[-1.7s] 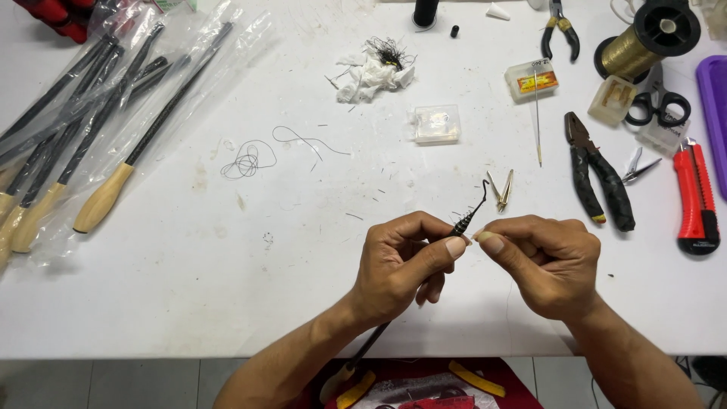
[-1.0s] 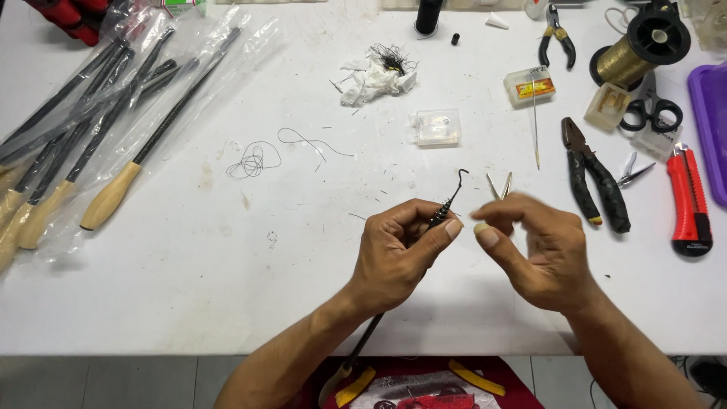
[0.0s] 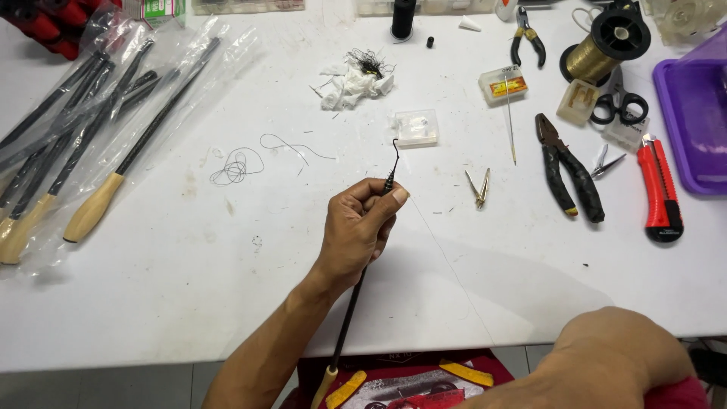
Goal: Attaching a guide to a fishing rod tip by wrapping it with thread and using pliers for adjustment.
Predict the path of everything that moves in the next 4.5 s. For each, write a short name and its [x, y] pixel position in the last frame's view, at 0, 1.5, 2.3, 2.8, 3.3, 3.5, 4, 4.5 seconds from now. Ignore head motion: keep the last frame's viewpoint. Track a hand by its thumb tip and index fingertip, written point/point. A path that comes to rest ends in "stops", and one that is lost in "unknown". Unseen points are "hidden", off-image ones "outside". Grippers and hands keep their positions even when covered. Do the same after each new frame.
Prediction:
black hooked rod with wooden handle: [357, 290] [351, 269] [353, 272] [348, 277] [342, 294] stops
long metal needle: [509, 117] [464, 136] [465, 138] [468, 136] [452, 199] stops
thin gold thread strand: [453, 274] [437, 260] [438, 260] [428, 255] [422, 261] [423, 261] stops
left hand: [400, 192]/[404, 195] [391, 173]/[394, 178] [397, 179]/[400, 183] [401, 183]/[400, 196] [403, 191]/[405, 199] stops

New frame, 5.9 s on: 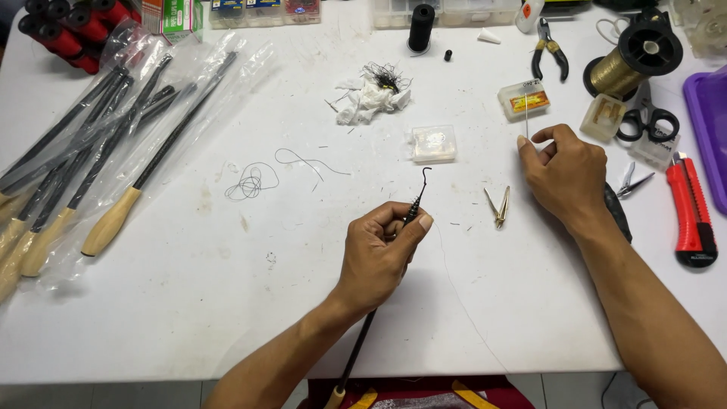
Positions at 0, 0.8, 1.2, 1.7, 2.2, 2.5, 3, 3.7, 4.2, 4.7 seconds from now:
thin gold thread strand: [458, 298] [455, 304] [455, 305] [455, 307] [462, 301] [456, 238] [460, 235] [456, 243] [451, 293] [456, 300]
left hand: [427, 218]/[427, 231] [430, 219]/[424, 230] [420, 225]/[418, 234] [424, 225]/[430, 226] [428, 231]/[437, 223] [427, 234]/[436, 226] [431, 242]/[441, 240] [445, 243]/[447, 245] [439, 237]/[441, 238] [435, 233]/[434, 242]
right hand: [523, 143]/[535, 146] [493, 195]/[504, 200] [492, 187]/[503, 191] [490, 190]/[504, 191] [466, 234]/[438, 206] [479, 229]/[464, 239] [482, 238]/[474, 247] [471, 245]/[462, 255] [478, 199]/[477, 195] [502, 166]/[505, 165]

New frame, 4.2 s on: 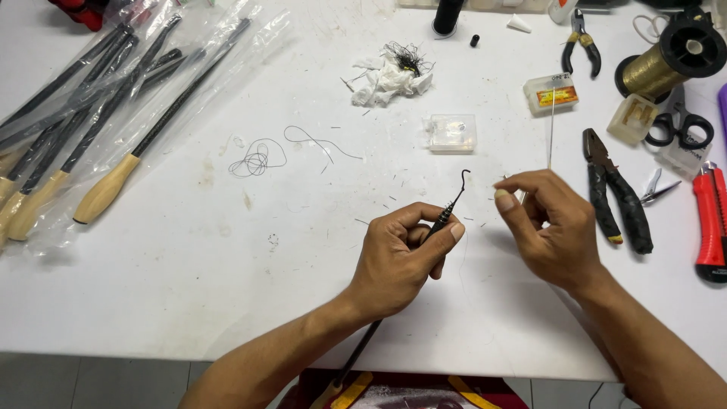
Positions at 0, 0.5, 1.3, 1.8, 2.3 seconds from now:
thin gold thread strand: [469, 290] [474, 297] [475, 297] [471, 302] [477, 320]
right hand: [501, 192]/[501, 188] [528, 160]/[530, 160] [520, 165]/[523, 166] [492, 191]/[514, 209] [442, 212]/[483, 222]

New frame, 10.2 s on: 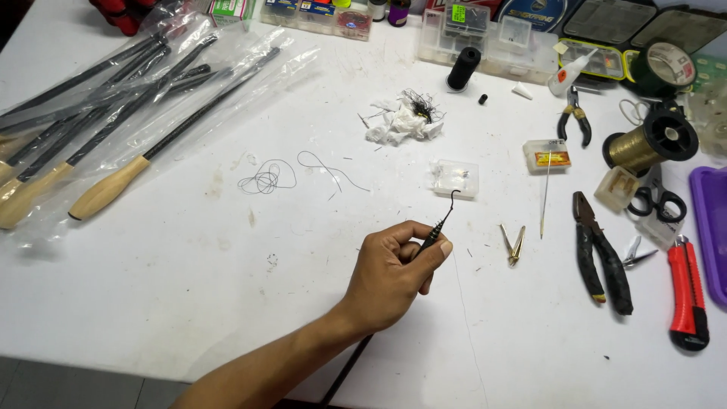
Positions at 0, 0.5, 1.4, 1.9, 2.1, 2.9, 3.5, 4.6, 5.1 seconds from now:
black hooked rod with wooden handle: [367, 339] [367, 339] [388, 331] [375, 335] [370, 336] [369, 336] [369, 336] [380, 334] [384, 329]
metal nail clipper: [512, 248] [512, 248] [519, 230] [502, 236] [490, 238] [481, 240] [481, 241] [490, 251] [479, 257]
thin gold thread strand: [467, 324] [472, 332] [473, 341] [469, 332] [465, 330] [462, 327] [461, 327] [467, 318] [467, 320]
left hand: [446, 246]/[446, 251] [445, 244]/[443, 249] [454, 254]/[447, 221] [455, 255]/[448, 261] [453, 254]/[445, 259] [452, 253]/[444, 260] [452, 253]/[445, 259] [457, 255]/[458, 250] [460, 262]/[459, 267]

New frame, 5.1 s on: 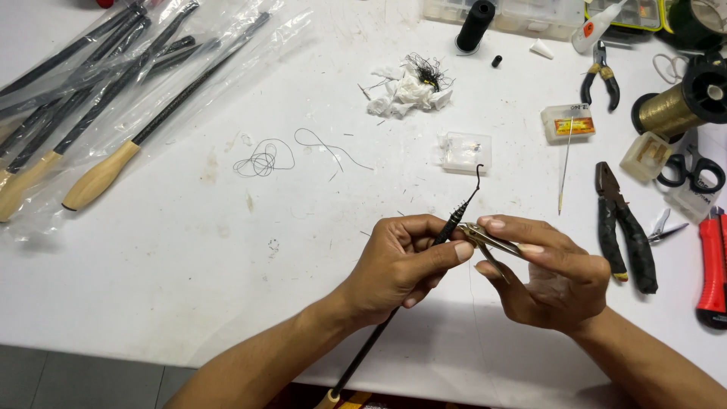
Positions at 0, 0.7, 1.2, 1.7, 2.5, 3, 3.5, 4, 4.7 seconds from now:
black hooked rod with wooden handle: [385, 322] [388, 319] [388, 319] [376, 328] [363, 322] [365, 321] [368, 323] [387, 328] [372, 358]
metal nail clipper: [488, 242] [488, 245] [489, 243] [498, 232] [504, 251] stops
thin gold thread strand: [474, 316] [473, 315] [472, 315] [467, 317] [504, 261] [517, 221] [530, 222] [541, 224] [541, 224]
left hand: [467, 249]/[466, 253] [470, 253]/[466, 260] [470, 252]/[470, 257] [465, 243]/[464, 244] [441, 218]/[439, 223] [437, 216]/[433, 224] [445, 225]/[439, 206] [458, 237]/[454, 241] [486, 290]/[491, 296]
right hand: [488, 270]/[536, 251] [490, 271]/[530, 255] [492, 267]/[535, 247] [480, 236]/[494, 226] [573, 267]/[550, 282] unknown

